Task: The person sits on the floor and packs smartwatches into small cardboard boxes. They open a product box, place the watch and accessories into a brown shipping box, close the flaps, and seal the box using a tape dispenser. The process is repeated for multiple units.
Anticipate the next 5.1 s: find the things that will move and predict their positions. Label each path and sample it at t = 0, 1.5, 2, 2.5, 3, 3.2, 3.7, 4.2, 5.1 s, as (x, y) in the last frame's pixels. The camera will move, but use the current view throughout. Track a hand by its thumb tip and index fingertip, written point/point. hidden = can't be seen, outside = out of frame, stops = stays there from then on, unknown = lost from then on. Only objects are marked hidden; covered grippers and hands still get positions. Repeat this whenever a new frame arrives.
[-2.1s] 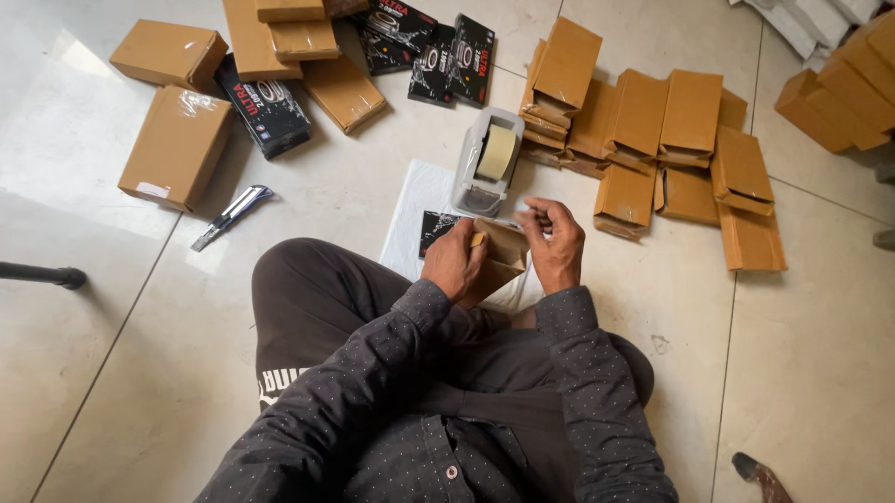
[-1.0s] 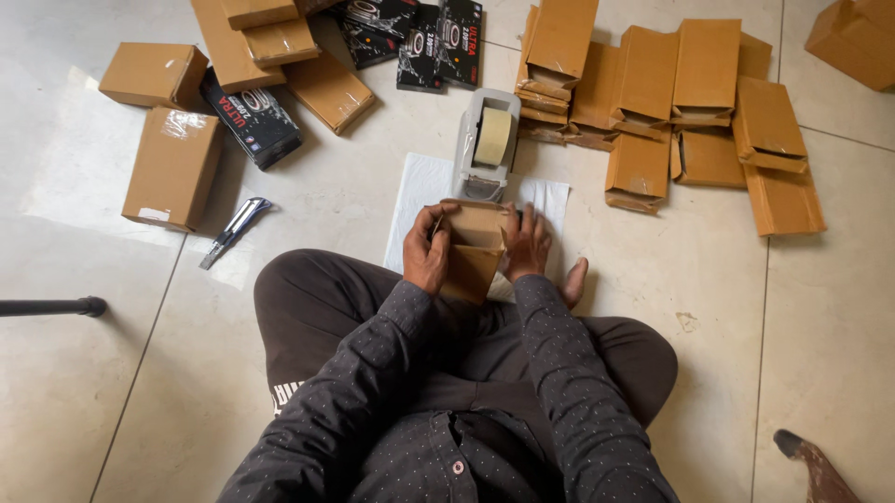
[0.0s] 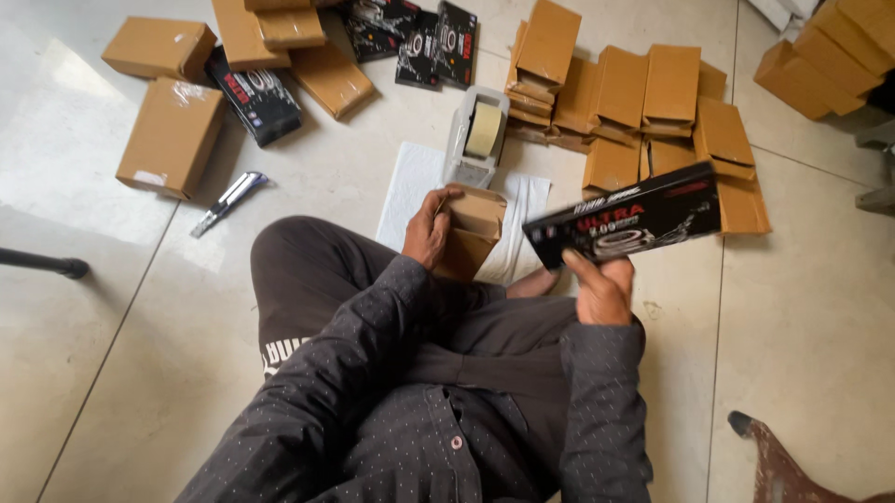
black Ultra smartwatch box: (625, 217) (461, 220) (468, 221) (475, 218) (473, 230) (475, 228) hidden hidden hidden
left hand: (441, 216)/(455, 197) (454, 213)/(459, 203) (446, 218)/(459, 209) (453, 213)/(465, 210) (454, 217)/(456, 184) (451, 219)/(469, 201) (461, 203)/(468, 202) (464, 209)/(466, 211) (491, 199)/(492, 186)
right hand: (567, 260)/(580, 239) (458, 248)/(468, 212) (472, 243)/(477, 223) (481, 241)/(515, 211) (496, 234)/(490, 214) (510, 226)/(492, 216) (504, 220)/(491, 212) (497, 220)/(489, 215) (515, 198)/(507, 201)

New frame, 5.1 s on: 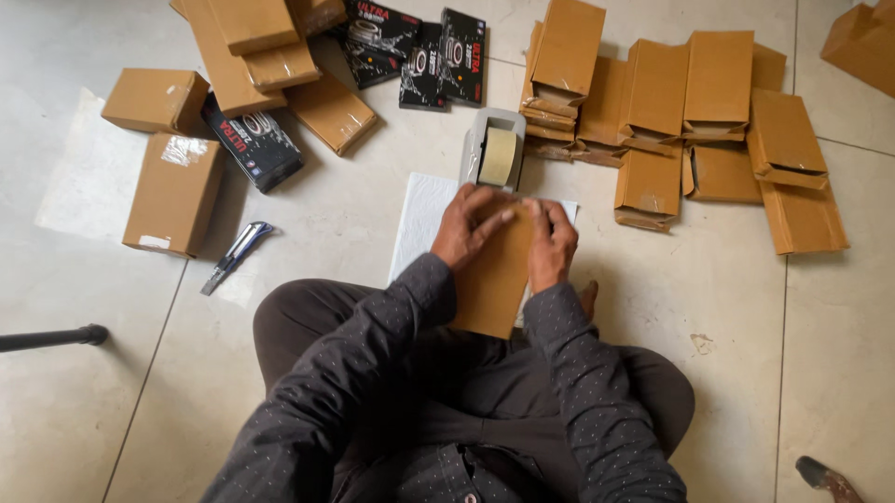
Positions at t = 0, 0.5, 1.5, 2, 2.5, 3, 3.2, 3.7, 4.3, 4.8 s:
small brown cardboard shipping box: (495, 271) (478, 283) (481, 274) (482, 281) (481, 286) (475, 280) (492, 244) (495, 232) (499, 234) (501, 241)
left hand: (507, 220)/(506, 203) (489, 228)/(477, 215) (485, 224)/(472, 211) (485, 232)/(472, 218) (485, 235)/(471, 218) (479, 225)/(463, 207) (494, 222)/(474, 199) (488, 236)/(474, 215) (490, 246)/(478, 222) (486, 242)/(480, 223)
right hand: (535, 212)/(525, 213) (504, 219)/(495, 229) (497, 179)/(501, 191) (493, 206)/(493, 216) (492, 212)/(491, 220) (513, 222)/(510, 224) (542, 224)/(538, 218) (528, 246)/(560, 195) (506, 237)/(540, 214) (505, 242)/(527, 222)

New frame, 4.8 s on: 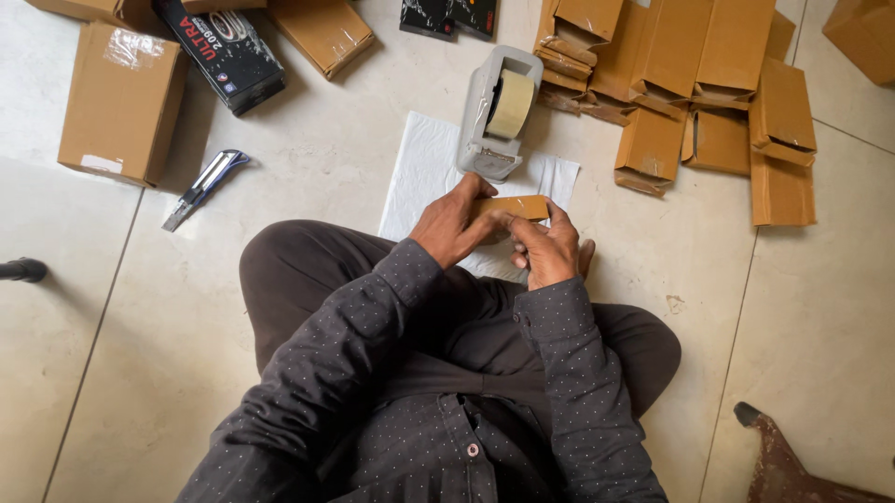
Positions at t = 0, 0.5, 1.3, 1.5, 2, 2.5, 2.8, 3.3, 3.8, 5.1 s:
small brown cardboard shipping box: (509, 214) (514, 222) (493, 229) (492, 228) (494, 229) (494, 227) (495, 235) (472, 214) (494, 221) (475, 212)
left hand: (497, 216)/(489, 191) (517, 210)/(497, 207) (511, 259)/(490, 200) (506, 261)/(488, 200) (502, 268)/(488, 202) (516, 246)/(490, 199) (509, 229)/(480, 199) (455, 154)/(421, 178) (447, 178)/(443, 163) (431, 189)/(420, 167)
right hand: (515, 217)/(536, 193) (501, 234)/(550, 200) (495, 233)/(548, 173) (507, 239)/(550, 174) (511, 228)/(536, 174) (510, 221)/(520, 186) (513, 210)/(509, 200) (523, 208)/(515, 211) (553, 213)/(528, 225) (521, 211)/(527, 229)

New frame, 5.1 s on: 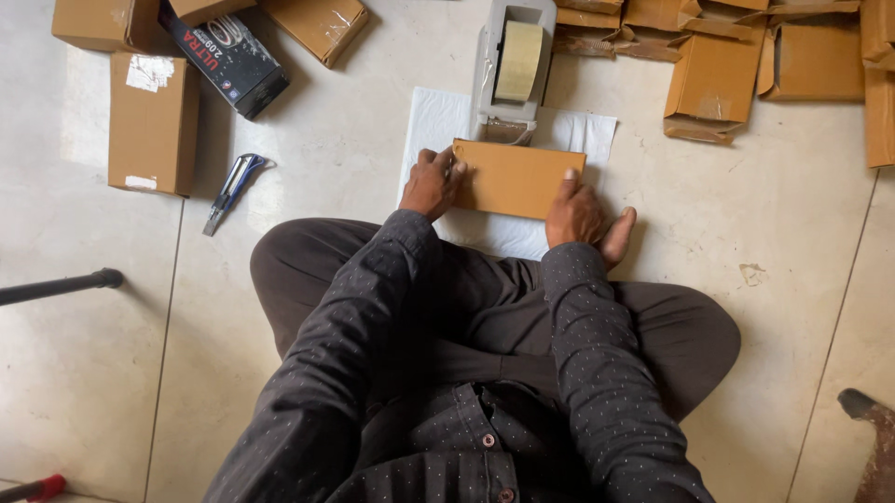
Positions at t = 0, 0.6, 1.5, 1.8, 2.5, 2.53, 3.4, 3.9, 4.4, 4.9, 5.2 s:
small brown cardboard shipping box: (516, 179) (504, 186) (493, 194) (496, 199) (496, 205) (496, 202) (500, 195) (498, 197) stops
left hand: (463, 162)/(451, 140) (479, 150)/(457, 152) (483, 248)/(474, 154) (490, 249)/(478, 151) (492, 188)/(467, 161) (494, 189)/(466, 159) (504, 177)/(482, 168) (500, 169)/(485, 173) stops
right hand: (568, 172)/(581, 190) (505, 168)/(566, 145) (489, 237)/(510, 164) (478, 236)/(509, 159) (498, 205)/(525, 164) (501, 201)/(528, 165) (512, 181)/(520, 171) (507, 179)/(520, 173) (510, 181)/(520, 178) stops

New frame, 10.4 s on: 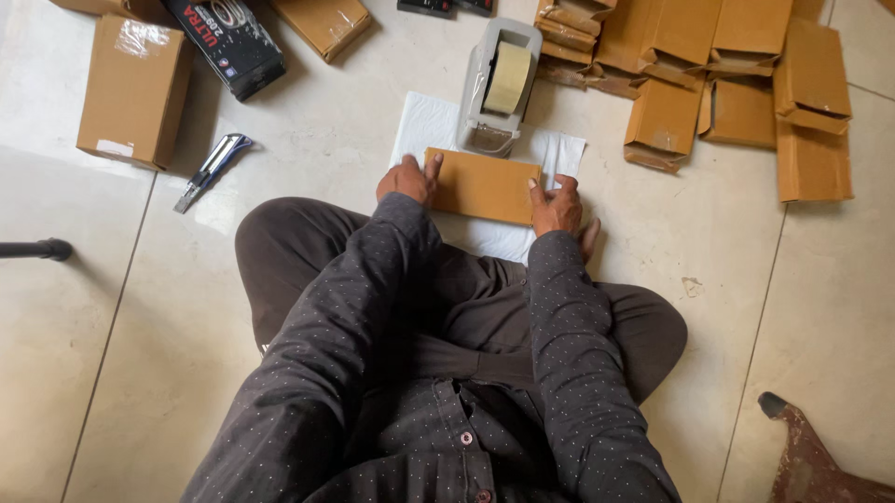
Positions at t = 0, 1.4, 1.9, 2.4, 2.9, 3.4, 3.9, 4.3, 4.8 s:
small brown cardboard shipping box: (482, 187) (483, 171) (489, 171) (491, 179) (492, 180) (491, 170) stops
left hand: (446, 159)/(418, 173) (480, 156)/(446, 129) (487, 151)/(453, 121) (483, 149)/(459, 145) (485, 139)/(461, 143) (477, 133)/(461, 137) (478, 131)/(461, 136) (486, 134)/(461, 137) (487, 134)/(460, 136)
right hand: (524, 185)/(558, 178) (491, 163)/(530, 145) (496, 159)/(538, 147) (505, 158)/(535, 150) (510, 155)/(533, 151) (512, 150)/(534, 147) stops

